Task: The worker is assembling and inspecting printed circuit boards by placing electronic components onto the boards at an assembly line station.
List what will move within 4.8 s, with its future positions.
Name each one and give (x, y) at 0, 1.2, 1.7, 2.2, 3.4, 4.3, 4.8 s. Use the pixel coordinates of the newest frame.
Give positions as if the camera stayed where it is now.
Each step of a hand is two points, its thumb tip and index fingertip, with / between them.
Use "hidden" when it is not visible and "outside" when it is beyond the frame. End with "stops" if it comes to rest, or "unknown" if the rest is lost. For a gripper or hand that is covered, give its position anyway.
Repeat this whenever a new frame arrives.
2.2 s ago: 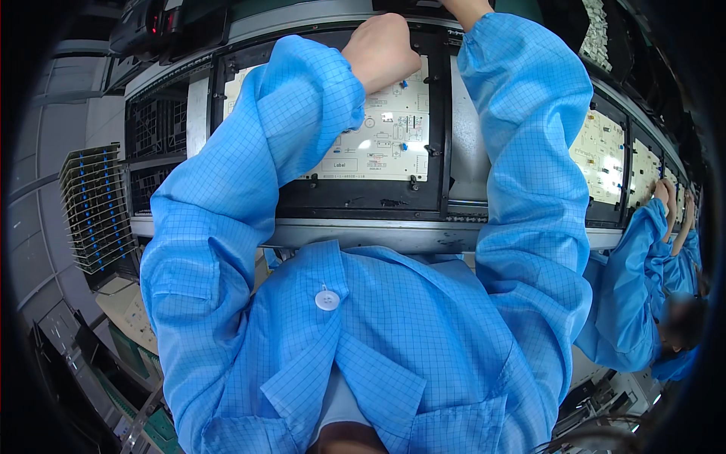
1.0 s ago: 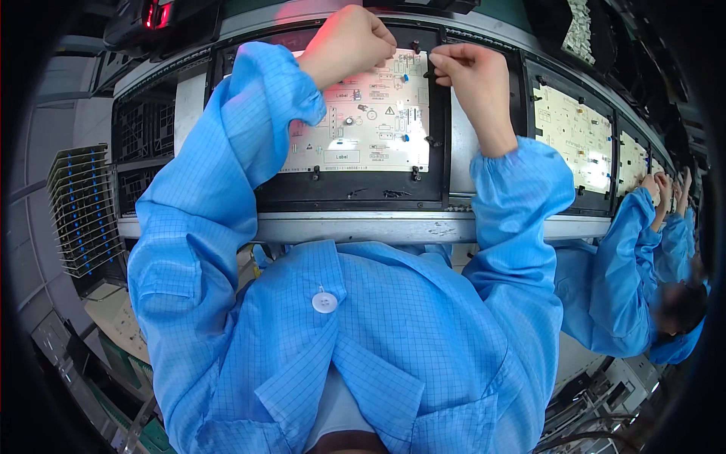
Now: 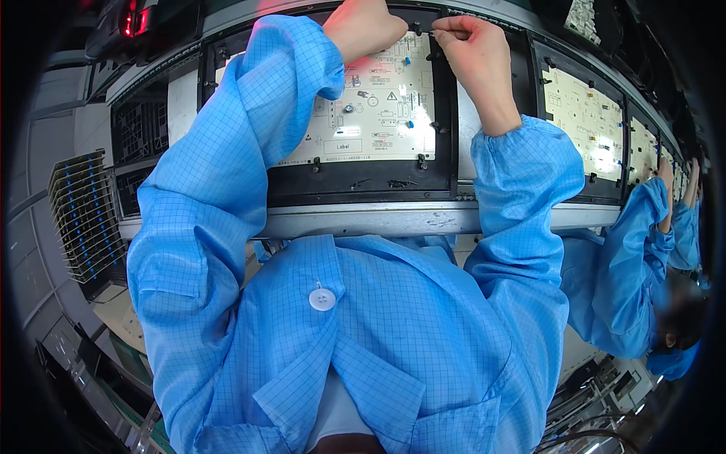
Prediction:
left hand: (387, 26)/(371, 26) (428, 30)/(422, 26) (361, 77)/(357, 69) (390, 77)/(394, 73) (453, 90)/(435, 72) (388, 85)/(384, 81) (365, 62)/(366, 63)
right hand: (439, 32)/(437, 25) (442, 29)/(445, 16) (420, 82)/(425, 76) (441, 90)/(438, 82) (451, 89)/(449, 80) (447, 88)/(452, 78) (405, 73)/(403, 66)

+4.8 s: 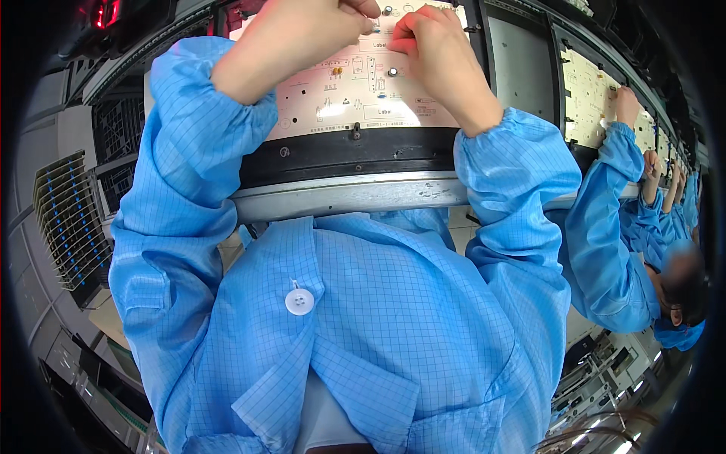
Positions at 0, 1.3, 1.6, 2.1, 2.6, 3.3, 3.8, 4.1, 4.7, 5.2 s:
black carrier tray with cream circuit board: (346, 68) (346, 68) (346, 68) (367, 68) (459, 59) (563, 101) stops
black carrier tray with cutouts: hidden hidden hidden hidden hidden (271, 404) (269, 407) (272, 426) (148, 361) (259, 94)
left hand: (367, 21)/(367, 23) (475, 50)/(461, 46) (477, 49)/(462, 47) (223, 124)/(235, 92) (323, 95)/(341, 65) (309, 425)/(313, 420) (312, 425)/(313, 422) (305, 450)/outside outside/(195, 446) (109, 197)/(143, 179)
right hand: (408, 37)/(406, 30) (502, 62)/(504, 57) (505, 63)/(504, 56) (557, 90)/(565, 75) (417, 146)/(389, 104) (307, 250)/(279, 243) (308, 269)/(288, 275) (294, 336)/(269, 333) (322, 308)/(238, 209) (419, 151)/(418, 62)

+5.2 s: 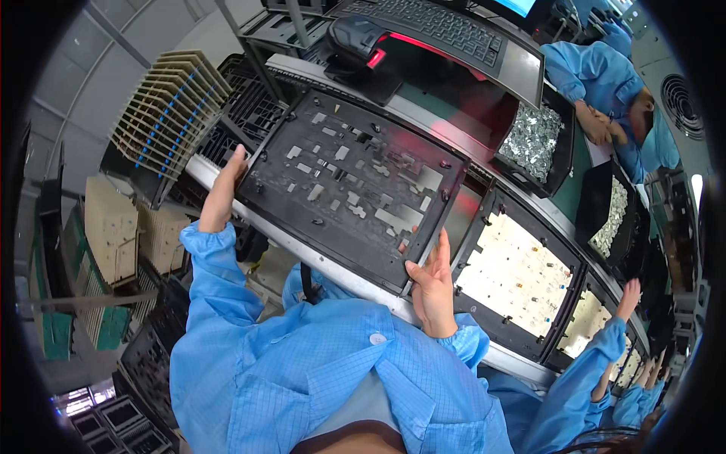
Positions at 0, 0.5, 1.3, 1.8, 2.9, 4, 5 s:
black carrier tray with cutouts: (349, 184) (368, 186) (401, 205) stops
cream circuit board with green underside: hidden hidden (136, 156) (105, 192) (416, 192) (405, 205) (405, 204)
left hand: (237, 148)/(248, 160) (272, 153)/(274, 165) (148, 162)/(123, 169) (122, 211)/(104, 219) (345, 141)/(356, 105) (353, 134)/(358, 119) (364, 124)/(366, 116)
right hand: (407, 268)/(437, 224) (419, 257)/(456, 227) (442, 224)/(461, 197) (338, 239)/(341, 191) (487, 216)/(508, 186) (491, 224)/(490, 222) (469, 182)/(474, 177)

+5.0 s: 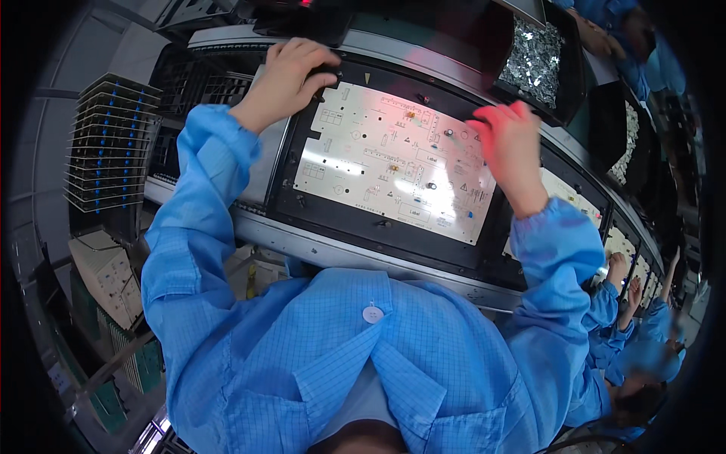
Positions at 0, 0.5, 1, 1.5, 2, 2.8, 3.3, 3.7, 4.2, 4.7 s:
left hand: (329, 78)/(330, 67) (347, 79)/(329, 75) (338, 75)/(351, 70) (335, 91)/(341, 81) (305, 165)/(303, 156) (317, 193)/(311, 190) (253, 184)/(250, 178) (253, 181)/(252, 176) (257, 166)/(259, 159) (458, 158)/(462, 150)
right hand: (476, 124)/(480, 116) (426, 109)/(424, 102) (443, 153)/(419, 125) (447, 216)/(436, 193) (389, 225)/(395, 223) (515, 130)/(519, 123) (504, 63)/(509, 64) (499, 87)/(498, 87) (485, 164)/(485, 163) (456, 208)/(454, 200)

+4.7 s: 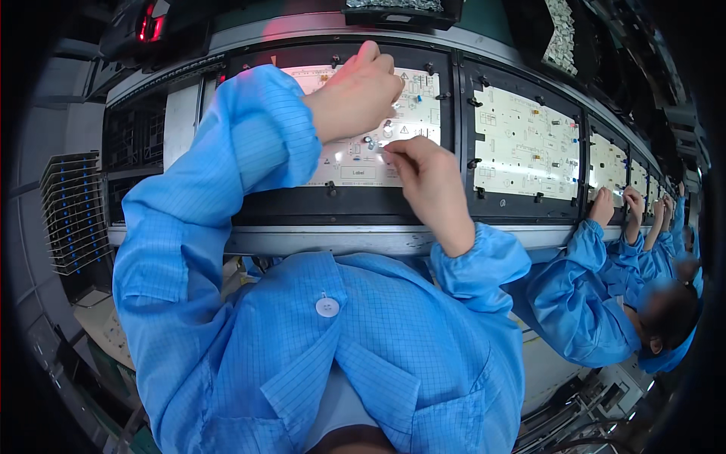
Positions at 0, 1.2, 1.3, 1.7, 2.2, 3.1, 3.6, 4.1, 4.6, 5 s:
left hand: (386, 103)/(388, 94) (409, 72)/(396, 77) (408, 73)/(393, 77) (407, 71)/(393, 75) (412, 71)/(398, 75) (398, 80)/(394, 70) (385, 65)/(383, 71) (379, 69)/(378, 75) (412, 72)/(399, 73) (400, 77)/(393, 80)
right hand: (396, 155)/(393, 147) (373, 174)/(373, 167) (372, 176)/(371, 168) (371, 174)/(369, 166) (364, 175)/(363, 168) (455, 81)/(450, 74) (442, 74)/(454, 66) (410, 103)/(424, 94) (433, 123)/(437, 123) (464, 129)/(467, 131)

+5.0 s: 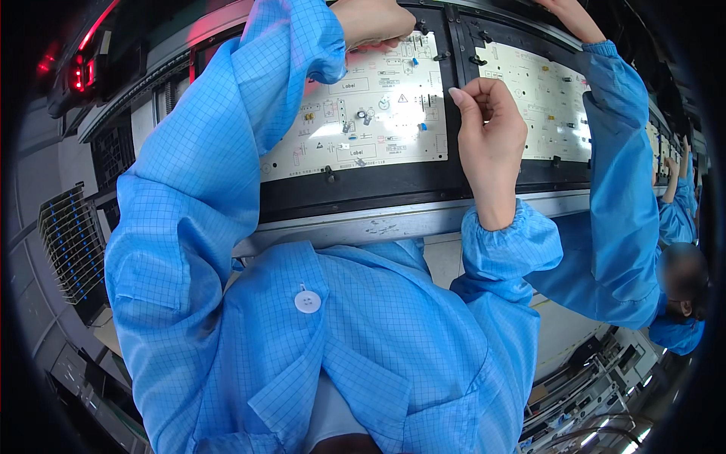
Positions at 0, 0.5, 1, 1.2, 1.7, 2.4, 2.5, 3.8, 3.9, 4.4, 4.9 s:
left hand: (375, 39)/(367, 44) (398, 22)/(383, 26) (387, 61)/(378, 59) (378, 91)/(376, 82) (385, 64)/(380, 63) (427, 86)/(422, 87) (430, 85)/(426, 86) (397, 110)/(400, 100) (403, 105)/(405, 96) (432, 79)/(433, 76) (454, 78)/(439, 76)
right hand: (458, 91)/(463, 93) (460, 48)/(466, 49) (454, 40)/(462, 29) (457, 28)/(467, 17) (433, 70)/(437, 59) (519, 113)/(515, 110) (516, 112)/(512, 109) (469, 88)/(476, 76) (469, 92)/(475, 82) (429, 140)/(431, 136) (483, 90)/(485, 81)

